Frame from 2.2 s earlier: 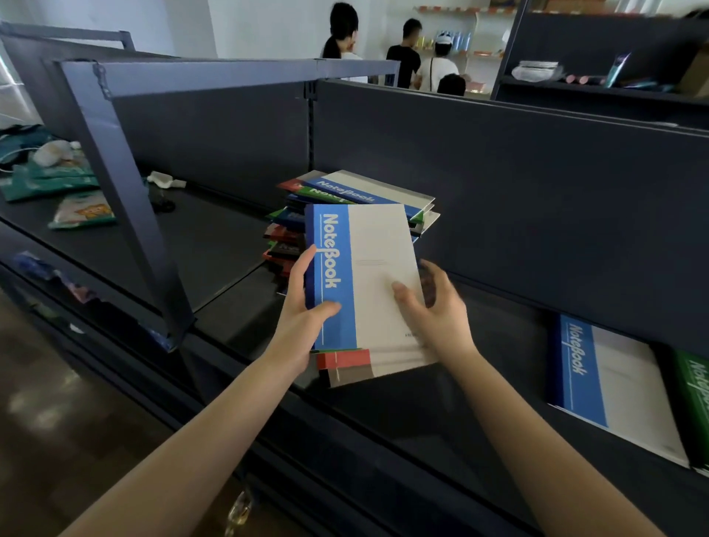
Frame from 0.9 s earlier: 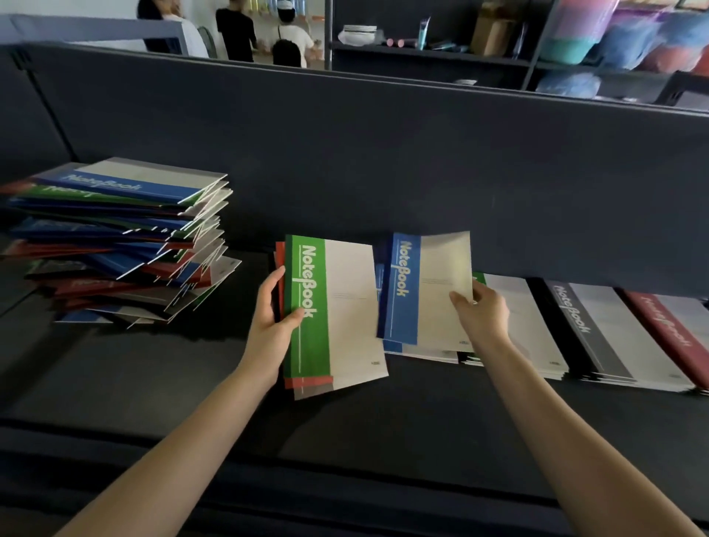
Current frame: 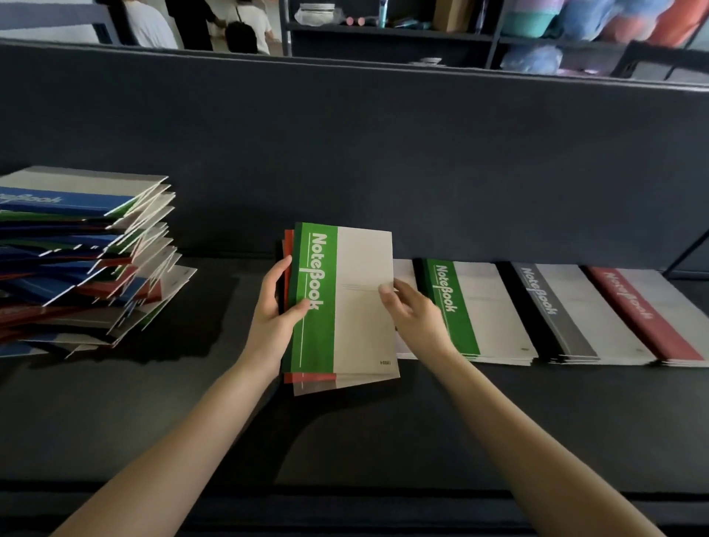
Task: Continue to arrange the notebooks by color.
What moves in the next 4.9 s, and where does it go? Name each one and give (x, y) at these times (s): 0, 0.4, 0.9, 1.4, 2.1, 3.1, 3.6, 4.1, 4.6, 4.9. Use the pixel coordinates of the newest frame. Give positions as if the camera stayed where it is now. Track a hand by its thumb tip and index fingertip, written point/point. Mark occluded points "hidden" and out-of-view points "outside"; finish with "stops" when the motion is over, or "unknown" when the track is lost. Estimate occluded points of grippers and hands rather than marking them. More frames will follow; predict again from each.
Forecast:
green and white notebook: (345, 300) (447, 294) (491, 297) (468, 308) stops
red and white notebook: (310, 378) (410, 360) (410, 286) (377, 287) (538, 286) (698, 306) (694, 314) stops
gray and white notebook: (338, 383) (432, 376) (395, 355) (375, 358) (515, 363) (584, 305) (574, 312) stops
left hand: (311, 301)/(295, 258) (412, 288)/(396, 250) (371, 265)/(363, 237) (338, 269)/(324, 243) (483, 267)/(472, 236) (553, 283)/(543, 246) (577, 298)/(573, 283) (593, 307)/(573, 280) (593, 305)/(572, 278) (596, 284)/(568, 259)
right hand: (378, 290)/(387, 280) (464, 302)/(487, 299) (510, 300)/(515, 284) (500, 308)/(489, 289) (528, 294)/(540, 275) (694, 314)/outside (662, 312)/(677, 304) (657, 311)/(658, 293) (656, 311)/(656, 294) (656, 303)/(655, 287)

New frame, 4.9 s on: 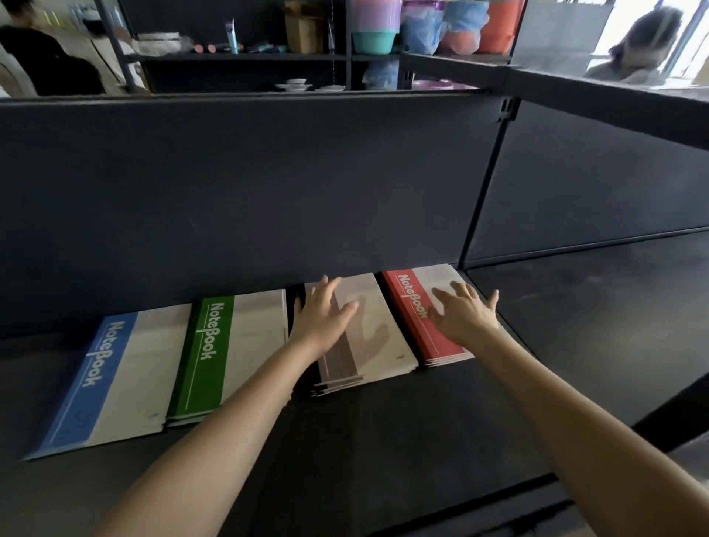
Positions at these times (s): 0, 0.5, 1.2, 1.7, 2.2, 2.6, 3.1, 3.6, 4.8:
left hand: (358, 297)/(342, 274) (260, 317)/(249, 286) outside outside outside outside outside outside outside
right hand: (425, 302)/(432, 284) (283, 296)/(286, 270) outside outside outside outside outside outside outside

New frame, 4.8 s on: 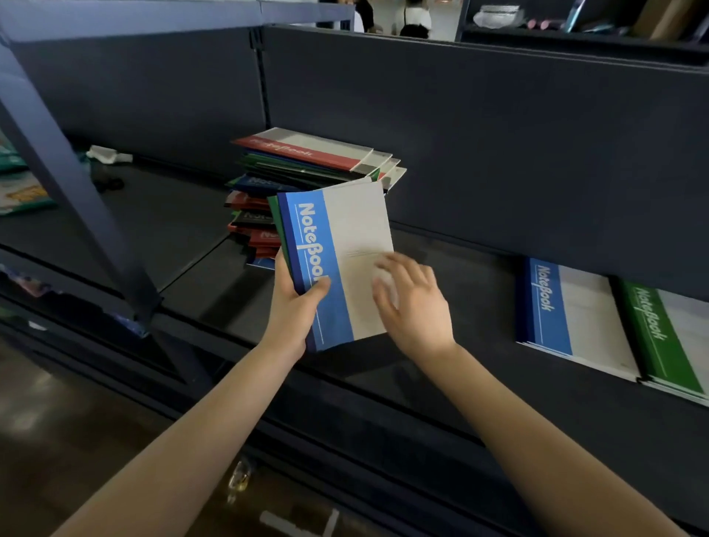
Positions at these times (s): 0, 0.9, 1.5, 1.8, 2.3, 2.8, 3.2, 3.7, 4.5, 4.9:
blue and white notebook: (338, 264) (557, 317) (594, 306) (576, 309) stops
green and white notebook: (277, 227) (477, 294) (476, 288) (473, 290) (486, 301) (480, 309) (494, 306) (579, 313) (682, 346) (675, 340)
left hand: (329, 278)/(306, 241) (516, 314)/(483, 248) (468, 284)/(443, 228) (464, 285)/(440, 232) (475, 295)/(452, 242) (467, 302)/(445, 247) (480, 297)/(457, 242) (563, 299)/(536, 244) (612, 342)/(619, 317) (632, 380)/(616, 326)
right hand: (377, 276)/(378, 260) (575, 316)/(593, 297) (614, 301)/(633, 286) (590, 306)/(618, 277) (567, 308)/(582, 307) (554, 303)/(576, 303) (574, 301)/(577, 295) (639, 307)/(620, 300) outside (708, 345)/outside

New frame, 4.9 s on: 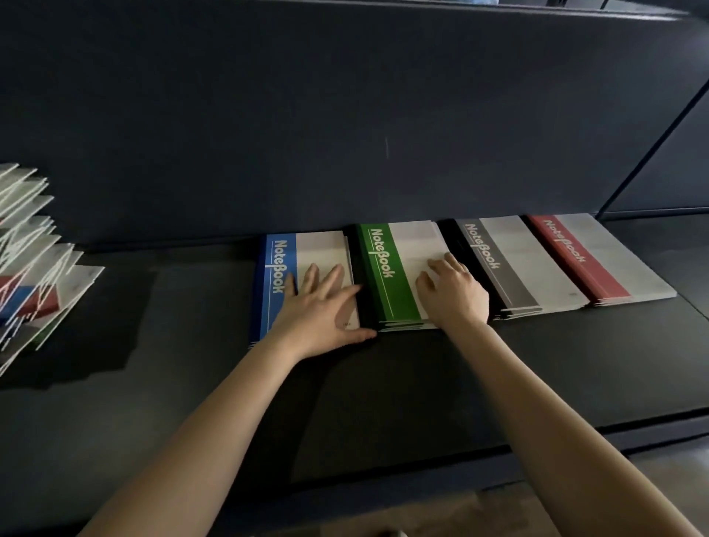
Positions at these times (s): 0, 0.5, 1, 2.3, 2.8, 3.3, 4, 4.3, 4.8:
left hand: (373, 332)/(360, 279) (376, 335)/(362, 289) (410, 326)/(384, 258) (510, 318)/(500, 262) (505, 312)/(503, 263) (509, 309)/(510, 261) (506, 304)/(505, 264) (536, 295)/(526, 243) (612, 307)/(606, 264)
right hand: (424, 270)/(431, 258) (422, 273)/(424, 276) (431, 331)/(446, 269) (537, 310)/(557, 255) (558, 310)/(562, 263) (551, 307)/(552, 262) (559, 303)/(544, 276) (589, 294)/(586, 261) (651, 305)/(665, 272)

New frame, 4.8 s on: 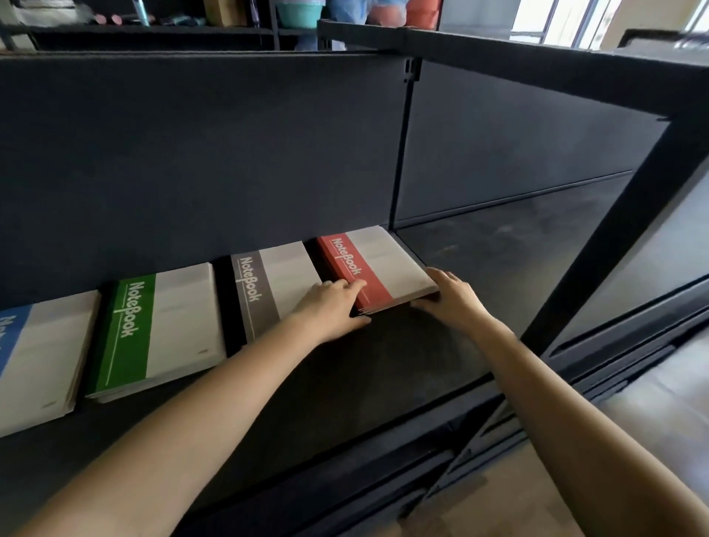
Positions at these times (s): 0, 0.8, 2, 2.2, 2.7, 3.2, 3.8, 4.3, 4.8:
left hand: (370, 315)/(366, 274) (373, 310)/(368, 269) (91, 368)/(66, 331) (49, 412)/outside (12, 427)/outside (12, 429)/outside outside outside outside
right hand: (411, 305)/(425, 271) (420, 291)/(425, 272) (136, 333)/(135, 295) (89, 379)/(89, 327) (69, 405)/(59, 354) (42, 416)/(37, 347) outside outside outside

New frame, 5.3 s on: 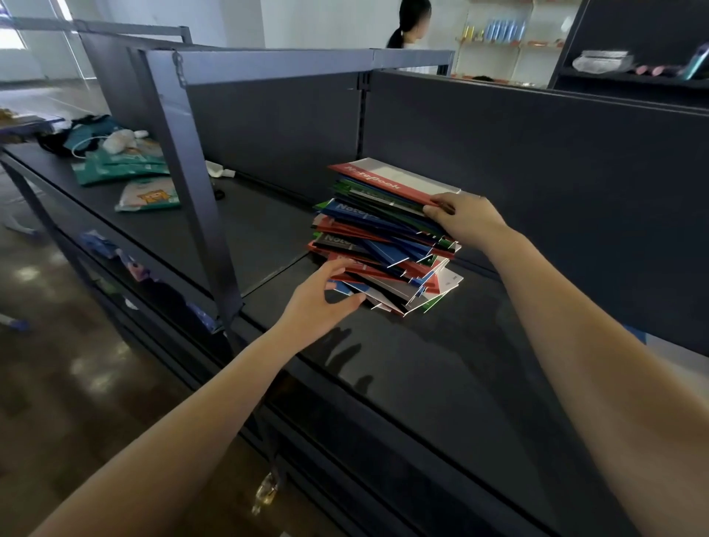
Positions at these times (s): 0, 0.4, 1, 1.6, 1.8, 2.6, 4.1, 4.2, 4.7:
red and white notebook: (395, 182) (400, 177) (407, 209) (428, 253) (446, 259) (615, 354) outside outside outside
gray and white notebook: hidden hidden (432, 244) (454, 353) (469, 361) (584, 464) outside outside outside
blue and white notebook: hidden hidden hidden (358, 227) (379, 226) (591, 261) outside outside outside
left hand: (362, 293)/(354, 258) (346, 289)/(340, 252) (362, 238)/(319, 205) (428, 293)/(393, 229) (447, 301)/(418, 231) (610, 366)/(615, 294) outside outside outside
right hand: (426, 202)/(432, 194) (441, 187)/(446, 191) (424, 249)/(440, 264) (438, 347)/(460, 323) (455, 371)/(480, 328) (651, 373)/(666, 359) outside outside outside

